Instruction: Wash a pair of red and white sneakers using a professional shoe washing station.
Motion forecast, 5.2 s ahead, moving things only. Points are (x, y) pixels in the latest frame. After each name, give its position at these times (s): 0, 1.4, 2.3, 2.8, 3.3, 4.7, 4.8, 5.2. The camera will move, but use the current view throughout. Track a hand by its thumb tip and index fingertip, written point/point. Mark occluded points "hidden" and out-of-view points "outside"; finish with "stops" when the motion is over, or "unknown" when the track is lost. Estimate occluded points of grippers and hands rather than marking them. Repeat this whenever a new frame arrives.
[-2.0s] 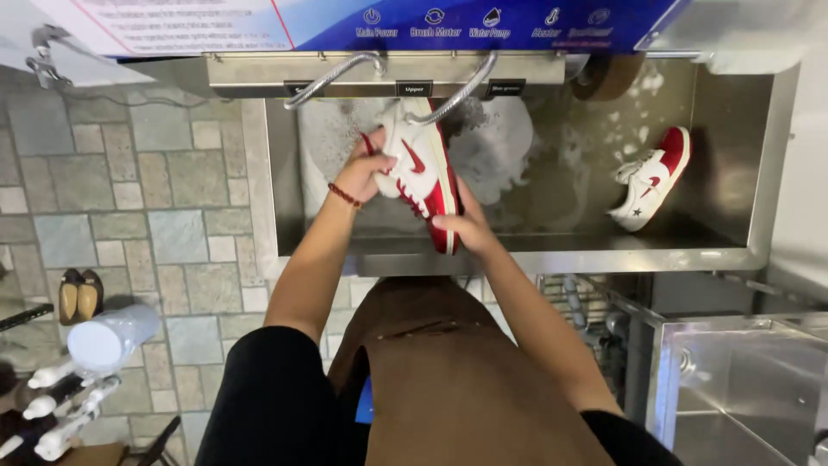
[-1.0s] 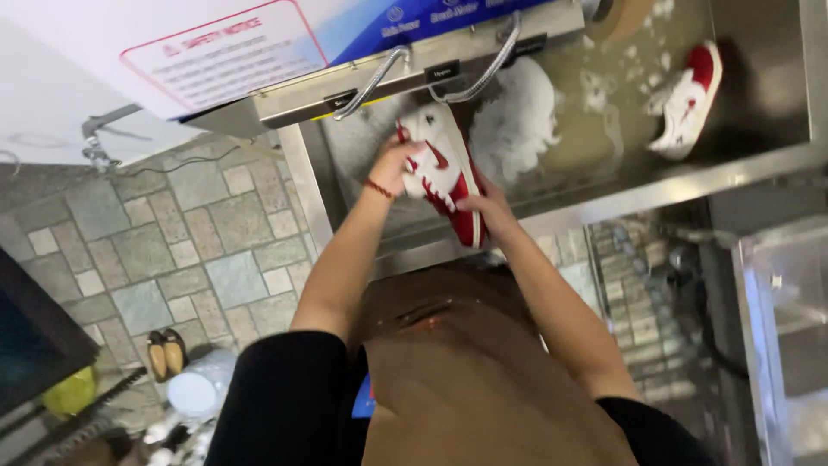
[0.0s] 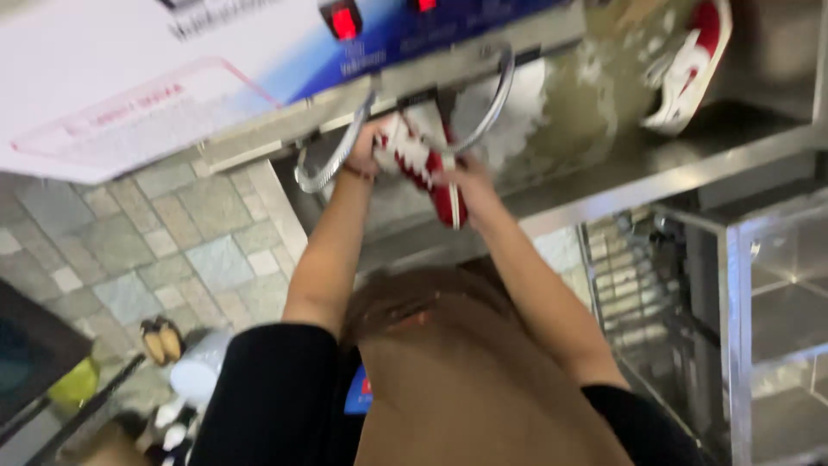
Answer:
red and white sneaker: (424, 158) (436, 150) (448, 152) (446, 156) (446, 172) (440, 146) (440, 146) (443, 135)
left hand: (391, 124)/(401, 112) (412, 123)/(416, 115) (411, 121)/(419, 115) (411, 116)/(419, 106) (434, 162)/(436, 139) (411, 115)/(414, 109) (408, 109)/(413, 102) (405, 119)/(411, 119)
right hand: (437, 176)/(438, 151) (459, 180)/(459, 142) (467, 174)/(469, 137) (462, 181)/(464, 137) (473, 244)/(483, 178) (455, 189)/(463, 136) (455, 186)/(464, 136) (478, 141)/(472, 123)

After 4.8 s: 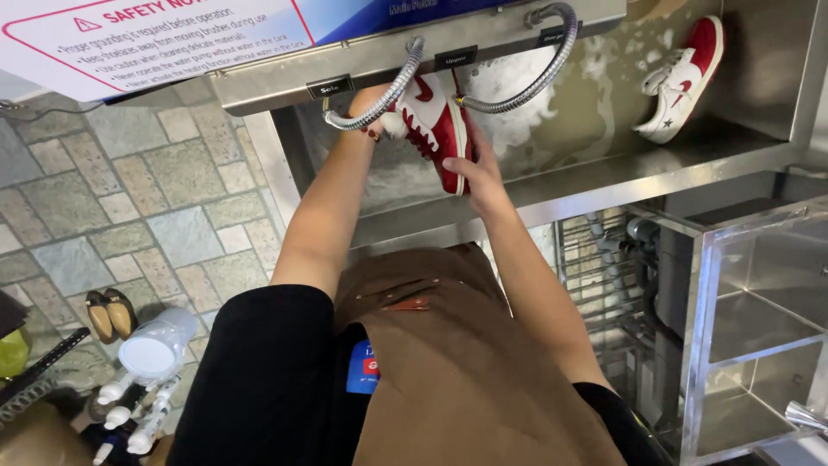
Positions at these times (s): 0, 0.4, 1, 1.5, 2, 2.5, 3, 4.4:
red and white sneaker: (433, 122) (437, 111) (401, 105) (385, 109) (392, 108) (385, 105) (418, 114) (431, 116)
left hand: (401, 81)/(406, 74) (398, 92)/(404, 91) (398, 113)/(397, 93) (402, 93)/(410, 84) (433, 94)/(435, 84) (404, 96)/(398, 84) (373, 134)/(400, 111) (358, 95)/(385, 80)
right hand: (449, 163)/(460, 112) (475, 119)/(469, 99) (427, 133)/(436, 103) (426, 129)/(432, 94) (444, 173)/(449, 149) (448, 173)/(448, 151) (460, 88)/(429, 82) (456, 89)/(445, 70)

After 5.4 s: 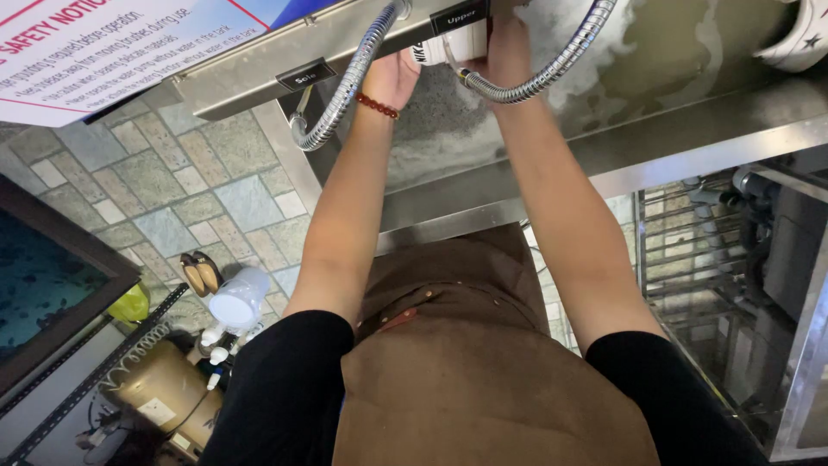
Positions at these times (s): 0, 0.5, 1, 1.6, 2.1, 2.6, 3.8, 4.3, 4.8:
red and white sneaker: (453, 44) (455, 47) (447, 41) (459, 86) (463, 95) (464, 88) (397, 166) (386, 200) (375, 211)
left hand: (392, 25)/(407, 14) (412, 48)/(430, 28) (429, 51)/(435, 44) (414, 39)/(434, 33) (395, 42)/(436, 32) (384, 43)/(409, 26) (298, 135)/(320, 120) (241, 251)/(261, 196) (280, 283)/(274, 220)
right hand: (478, 11)/(467, 26) (500, 17)/(467, 23) (463, 49)/(471, 24) (464, 36)/(470, 7) (489, 15)/(478, 17) (484, 39)/(475, 33) (485, 180)/(477, 145) (506, 162)/(484, 120) (468, 151)/(453, 113)

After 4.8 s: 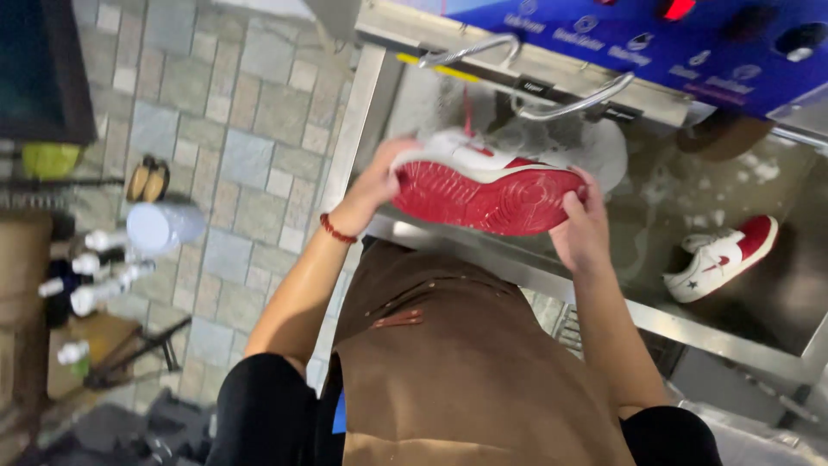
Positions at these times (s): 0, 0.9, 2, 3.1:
red and white sneaker: (486, 188) (405, 117) (405, 118) (407, 154)
left hand: (397, 184)/(414, 144) (384, 169)/(383, 136) (398, 51)/(411, 53) (409, 85)/(426, 91)
right hand: (564, 194)/(569, 166) (378, 120)/(431, 111) (430, 118)/(415, 113) (416, 172)/(406, 161)

